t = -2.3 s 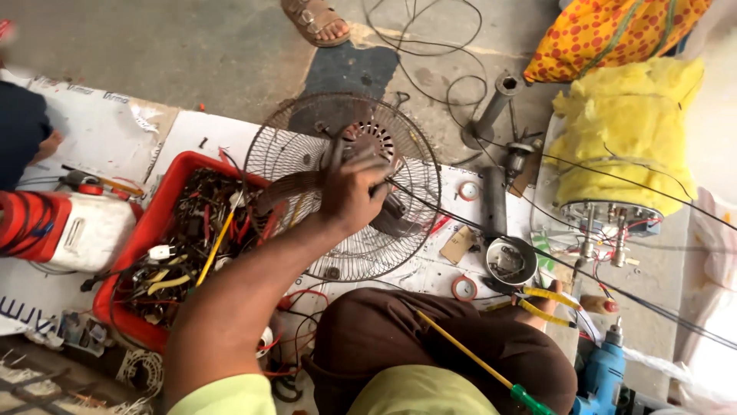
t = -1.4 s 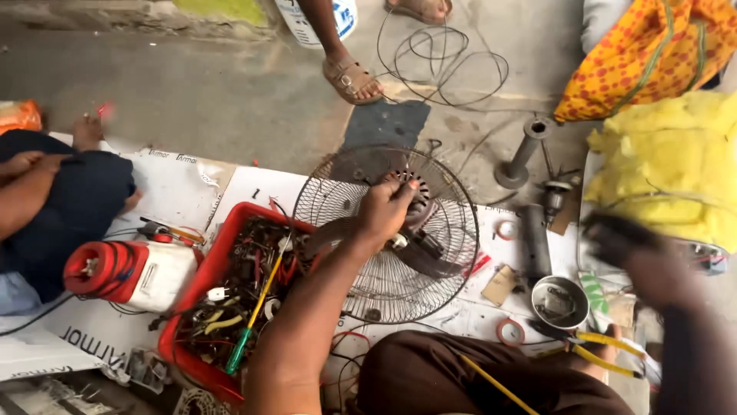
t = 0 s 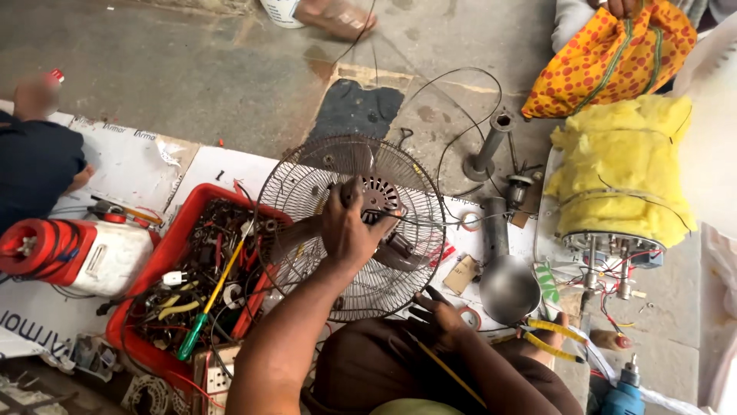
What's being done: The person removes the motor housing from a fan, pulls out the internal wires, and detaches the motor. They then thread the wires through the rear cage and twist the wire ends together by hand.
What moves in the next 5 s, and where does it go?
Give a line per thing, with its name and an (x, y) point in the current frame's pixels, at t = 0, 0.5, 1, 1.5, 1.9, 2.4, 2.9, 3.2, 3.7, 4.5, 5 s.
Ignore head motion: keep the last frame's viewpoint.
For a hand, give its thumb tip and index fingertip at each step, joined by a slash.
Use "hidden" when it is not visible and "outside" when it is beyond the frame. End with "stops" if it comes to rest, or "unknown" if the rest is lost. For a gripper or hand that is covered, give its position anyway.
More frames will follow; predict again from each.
brown fan motor with wire cage: (359, 221) (358, 221) (351, 216) (343, 208) (343, 206) (342, 204) (346, 206) (345, 205) (345, 206) (345, 205) (338, 197)
long black wire pair: (443, 190) (439, 183) (421, 187) (486, 169) (411, 126) (386, 127) (405, 141) (400, 135) (403, 147) (415, 124) (386, 114)
left hand: (397, 218)/(356, 175) (387, 217)/(352, 177) (382, 200)/(381, 185) (384, 203)/(382, 200) (370, 170)/(374, 176) (367, 160)/(370, 168) (380, 181)/(387, 178) (375, 178)/(376, 168) (379, 193)/(390, 188) (380, 196)/(378, 190) (350, 149)/(363, 156)
right hand: (418, 295)/(423, 287) (424, 299)/(422, 291) (427, 237)/(417, 227) (535, 128)/(531, 120) (448, 109)/(453, 114) (379, 156)/(376, 158) (388, 163)/(386, 160) (386, 167)/(381, 166) (388, 155)/(395, 152) (401, 151)/(407, 141) (400, 139)/(404, 126)

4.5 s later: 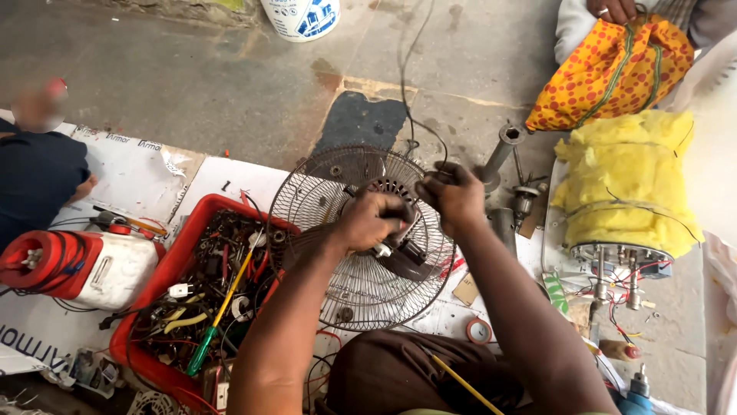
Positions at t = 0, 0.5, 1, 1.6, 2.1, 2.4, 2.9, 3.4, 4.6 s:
long black wire pair: (442, 150) (418, 141) (416, 155) (443, 120) (516, 138) (533, 145) (433, 91) (445, 121) (381, 126)
left hand: (405, 221)/(403, 214) (380, 174)/(392, 181) (387, 195)/(395, 186) (392, 191)/(390, 169) (388, 187)/(372, 172) (373, 174)/(358, 167) (357, 177)/(351, 187) (368, 181)/(364, 182) (385, 189)/(378, 167)
right hand: (427, 176)/(432, 166) (433, 167)/(436, 153) (391, 175)/(393, 179) (486, 124)/(470, 112) outside unknown

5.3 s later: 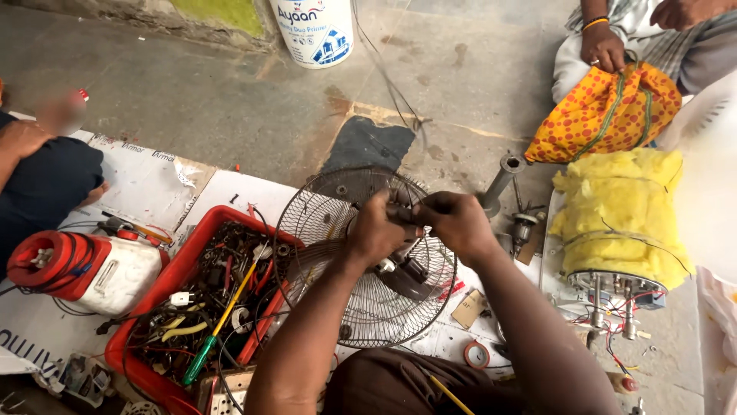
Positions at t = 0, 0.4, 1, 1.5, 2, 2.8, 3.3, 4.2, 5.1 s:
brown fan motor with wire cage: (377, 249) (377, 249) (377, 249) (378, 255) (370, 245) (405, 245) (399, 247) (377, 234) (377, 234)
long black wire pair: (415, 173) (450, 180) (432, 178) (423, 199) (440, 202) (410, 287) (422, 233) (564, 80) (347, 206)
left hand: (415, 227)/(409, 212) (424, 272)/(437, 267) (421, 229)/(408, 202) (432, 272)/(434, 259) (429, 260)/(431, 260) (426, 285)/(430, 280) (403, 302)/(407, 300) (414, 313)/(422, 308) (260, 176)/(236, 147)
right hand: (423, 209)/(420, 208) (437, 195)/(438, 189) (451, 197)/(455, 188) (453, 212)/(451, 208) (414, 326)/(437, 299) (454, 338)/(448, 325) (454, 323)/(447, 308) (591, 90)/(578, 90) unknown

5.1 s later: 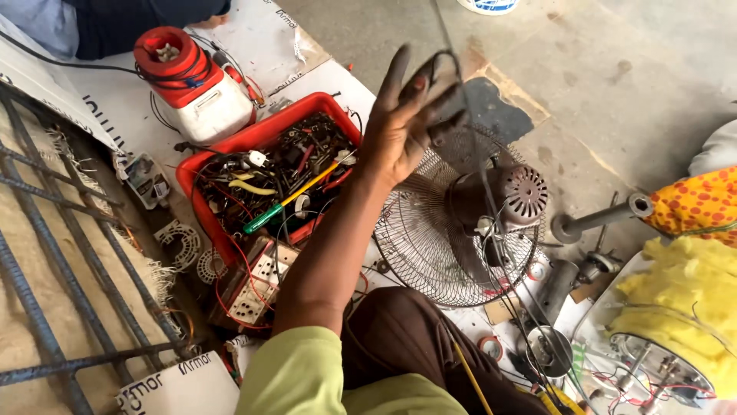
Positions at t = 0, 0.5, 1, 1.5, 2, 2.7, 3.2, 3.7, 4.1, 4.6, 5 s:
long black wire pair: (481, 167) (378, 237) (416, 181) (426, 237) (403, 229) (459, 258) (442, 194) (458, 198) (454, 174) (453, 179) (451, 184)
left hand: (422, 91)/(401, 48) (263, 123)/(268, 122) (325, 173)/(328, 161) (414, 246)/(429, 239) (362, 252)/(374, 237) (476, 276)/(483, 260) (456, 215)/(452, 208) (425, 173)/(425, 177) (445, 163)/(440, 167) (457, 171)/(452, 165) (450, 184)/(454, 177)

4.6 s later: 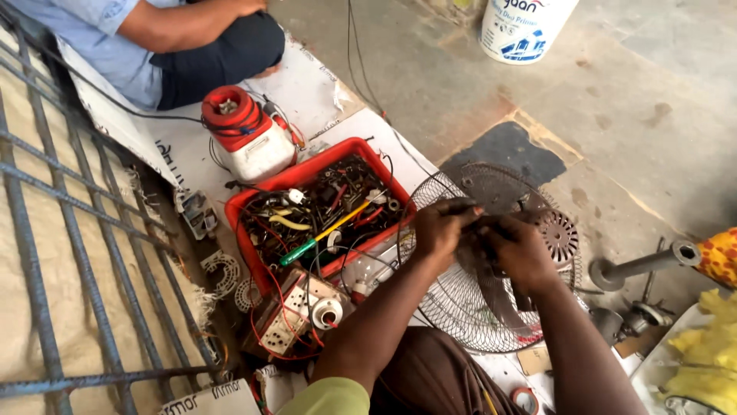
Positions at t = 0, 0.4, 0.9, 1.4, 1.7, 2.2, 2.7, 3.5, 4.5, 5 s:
long black wire pair: (474, 219) (472, 223) (469, 217) (451, 220) (456, 217) (462, 221) (454, 219) (445, 221) (417, 221) (425, 218)
left hand: (479, 211)/(474, 206) (471, 223)/(475, 217) (460, 211)/(452, 205) (431, 201)/(393, 194) (453, 204)/(456, 208) (454, 218)/(458, 216) (435, 209)/(432, 207) (430, 214)/(433, 210) (400, 192)/(403, 190) (426, 197)/(428, 190)
right hand: (486, 227)/(481, 225) (484, 229)/(480, 222) (499, 222)/(504, 217) (478, 222)/(470, 223) (465, 227)/(462, 234) (468, 226)/(470, 230) (466, 223)/(462, 225) (467, 223)/(465, 228) (434, 233)/(432, 246) (430, 238)/(423, 251)

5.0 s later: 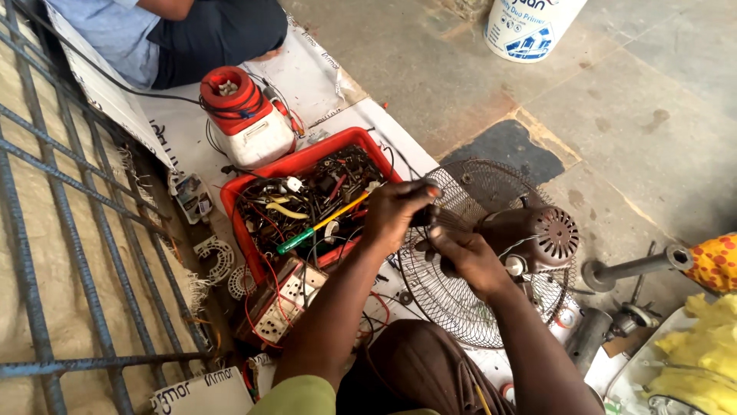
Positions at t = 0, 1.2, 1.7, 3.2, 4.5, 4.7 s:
long black wire pair: (431, 219) (434, 224) (417, 231) (407, 210) (412, 275) (409, 274)
left hand: (434, 198)/(436, 190) (417, 215)/(414, 215) (404, 216)/(408, 220) (271, 135)/(272, 131) (385, 244)/(385, 232) (396, 256)/(393, 246)
right hand: (435, 239)/(426, 252) (461, 232)/(454, 235) (433, 278)/(421, 259) (518, 249)/(517, 248) (436, 282)/(427, 293) (437, 284)/(430, 296)

